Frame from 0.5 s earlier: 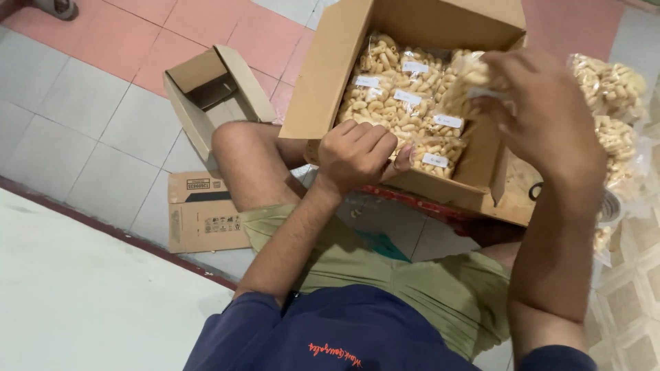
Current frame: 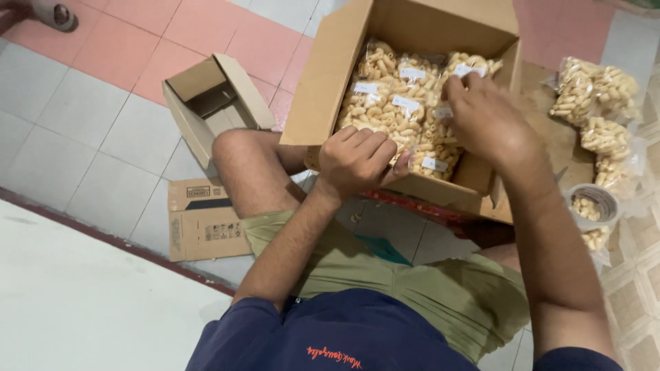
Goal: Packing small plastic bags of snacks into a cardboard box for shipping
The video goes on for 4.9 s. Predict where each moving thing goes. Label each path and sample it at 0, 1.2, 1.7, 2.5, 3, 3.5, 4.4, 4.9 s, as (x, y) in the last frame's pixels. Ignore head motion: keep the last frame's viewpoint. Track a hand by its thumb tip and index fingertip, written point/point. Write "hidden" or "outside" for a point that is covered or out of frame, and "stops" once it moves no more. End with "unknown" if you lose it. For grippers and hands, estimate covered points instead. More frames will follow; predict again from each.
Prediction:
open cardboard box of snack bags: (412, 105) (438, 101) (444, 102) (441, 101) stops
right hand: (453, 122)/(452, 107) (440, 139)/(451, 108) (440, 141)/(447, 111) stops

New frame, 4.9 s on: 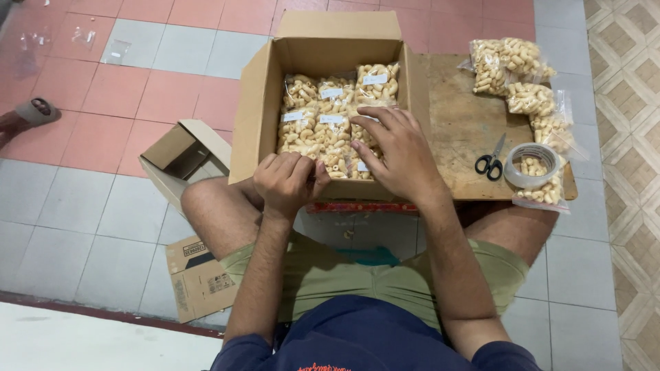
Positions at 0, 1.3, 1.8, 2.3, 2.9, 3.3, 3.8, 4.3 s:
open cardboard box of snack bags: (332, 111) (332, 110) (332, 110) (337, 114) (333, 122) (326, 127) (325, 126) (315, 124)
left hand: (322, 162)/(309, 175) (321, 162)/(310, 176) (321, 162)/(309, 175) (320, 163)/(306, 176) (269, 127)/(248, 115) (258, 155)/(258, 122) (256, 155)/(254, 118) (253, 158)/(242, 129)
right hand: (354, 145)/(351, 122) (355, 144)/(351, 123) (358, 140)/(350, 122) (463, 152)/(466, 136) (449, 148)/(450, 122) (390, 149)/(402, 99) (391, 146)/(402, 97) (380, 130)/(383, 92)

